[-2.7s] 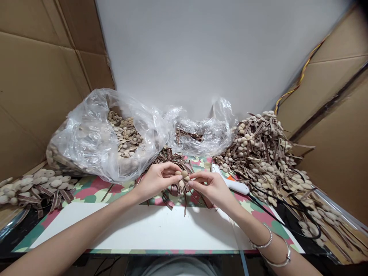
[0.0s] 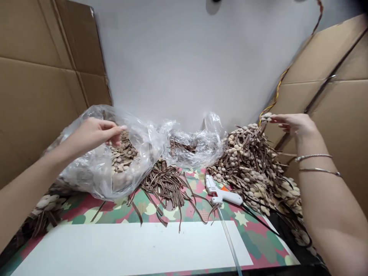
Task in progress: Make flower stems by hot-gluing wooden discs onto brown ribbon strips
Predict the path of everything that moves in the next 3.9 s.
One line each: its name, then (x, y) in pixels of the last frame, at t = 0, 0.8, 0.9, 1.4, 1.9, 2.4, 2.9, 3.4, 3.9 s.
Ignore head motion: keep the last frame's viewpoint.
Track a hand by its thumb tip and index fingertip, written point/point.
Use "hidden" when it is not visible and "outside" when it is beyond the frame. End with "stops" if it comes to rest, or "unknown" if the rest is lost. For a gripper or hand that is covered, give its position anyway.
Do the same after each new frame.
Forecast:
white hot glue gun: (219, 194) (216, 195) (217, 195) (233, 185) hidden hidden hidden (223, 95) hidden
beige disc flower: hidden hidden hidden (122, 144) (165, 124) (168, 121) (171, 121) (172, 119) (174, 119)
right hand: (276, 109)/(276, 120) (238, 204)/(221, 186) (235, 205)/(218, 187) (233, 189)/(226, 176) (265, 138)/(246, 141) (226, 133)/(218, 130) (209, 142)/(213, 147) (209, 141)/(212, 146) (210, 142)/(216, 148)

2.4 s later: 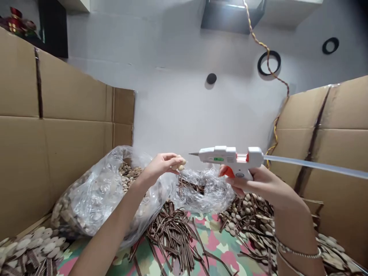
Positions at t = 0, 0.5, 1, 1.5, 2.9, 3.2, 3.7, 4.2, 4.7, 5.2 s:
white hot glue gun: (231, 160) (217, 170) (218, 169) (220, 169) (229, 172) (225, 170) (225, 169) (227, 170) (228, 170) (233, 182)
left hand: (183, 159)/(186, 162) (184, 157)/(181, 172) (183, 158)/(182, 172) (184, 158)/(187, 170) (184, 156)/(187, 167) (185, 158)/(186, 171) (185, 159)/(188, 171) (185, 158)/(186, 171) (184, 157)/(186, 169) (180, 156)/(182, 163)
right hand: (230, 180)/(224, 176) (217, 187)/(222, 191) (217, 186)/(220, 190) (218, 187)/(224, 192) (226, 191)/(231, 194) (223, 188)/(232, 193) (222, 187)/(229, 191) (224, 188)/(231, 192) (225, 189)/(235, 194) (239, 194)/(239, 192)

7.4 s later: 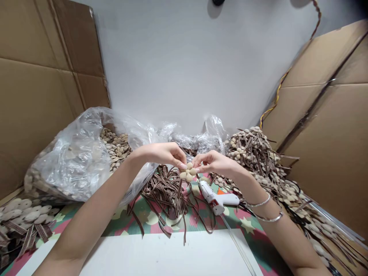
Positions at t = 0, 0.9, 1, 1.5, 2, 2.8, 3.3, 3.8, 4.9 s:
beige disc flower: (189, 172) (204, 157) (203, 159) (206, 166) (207, 169) (206, 173) (205, 174) (204, 168) (203, 144)
brown ribbon strip: (192, 162) (195, 163) (194, 165) (197, 169) (198, 171) (197, 174) (196, 175) (195, 171) (208, 162)
left hand: (187, 170)/(184, 174) (201, 157)/(202, 159) (201, 159)/(202, 160) (203, 164)/(201, 167) (206, 166)/(202, 170) (205, 170)/(200, 174) (204, 170)/(200, 174) (202, 165)/(202, 169) (200, 144)/(197, 149)
right hand: (196, 173)/(195, 173) (200, 149)/(200, 148) (200, 149)/(201, 144) (200, 150)/(198, 150) (202, 148)/(199, 149) (199, 149)/(198, 155) (200, 149)/(198, 154) (200, 154)/(195, 156) (208, 150)/(214, 146)

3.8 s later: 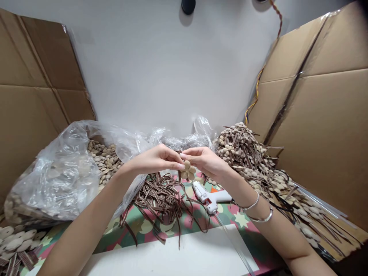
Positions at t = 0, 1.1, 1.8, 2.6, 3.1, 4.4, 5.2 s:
beige disc flower: (188, 170) (184, 147) (184, 145) (181, 145) (182, 147) (185, 147) (183, 158)
brown ribbon strip: (179, 175) (190, 165) (190, 166) (183, 162) (185, 163) (189, 161) (183, 174)
left hand: (185, 168)/(187, 171) (181, 147)/(180, 152) (186, 150)/(184, 140) (180, 147)/(182, 144) (179, 149)/(181, 146) (177, 141)/(177, 149) (181, 155)/(175, 166)
right hand: (182, 157)/(179, 159) (188, 152)/(195, 148) (187, 152)/(194, 149) (189, 157)/(185, 156) (190, 156)/(185, 156) (191, 149)/(192, 152) (196, 147)/(194, 142)

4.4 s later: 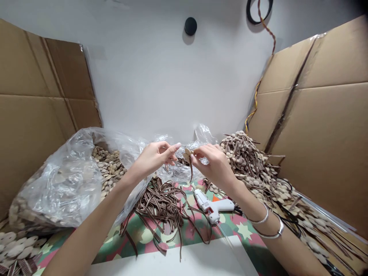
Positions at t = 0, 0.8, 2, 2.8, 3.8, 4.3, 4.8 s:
beige disc flower: (187, 155) (185, 165) (181, 174) (181, 177) (182, 174) hidden hidden
brown ribbon strip: (191, 168) (185, 181) (177, 192) (176, 195) (179, 192) hidden hidden
left hand: (180, 149)/(179, 156) (183, 162)/(178, 173) (181, 170)/(175, 181) (180, 172)/(175, 185) (180, 170)/(176, 181) (176, 155)/(181, 153) (166, 151)/(168, 154)
right hand: (193, 156)/(194, 160) (198, 155)/(196, 150) (193, 158)/(196, 166) (192, 162)/(190, 165) (193, 158)/(191, 162) unknown

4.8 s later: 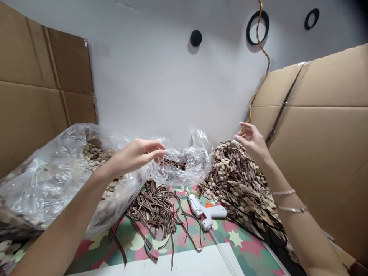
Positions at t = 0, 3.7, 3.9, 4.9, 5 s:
white hot glue gun: (204, 212) hidden hidden (208, 241) (208, 242)
beige disc flower: hidden (157, 219) (162, 216) (165, 218) (164, 218)
left hand: (166, 155)/(167, 158) (156, 214)/(159, 215) (161, 214)/(161, 216) (164, 216)/(163, 215) (165, 215)/(166, 213)

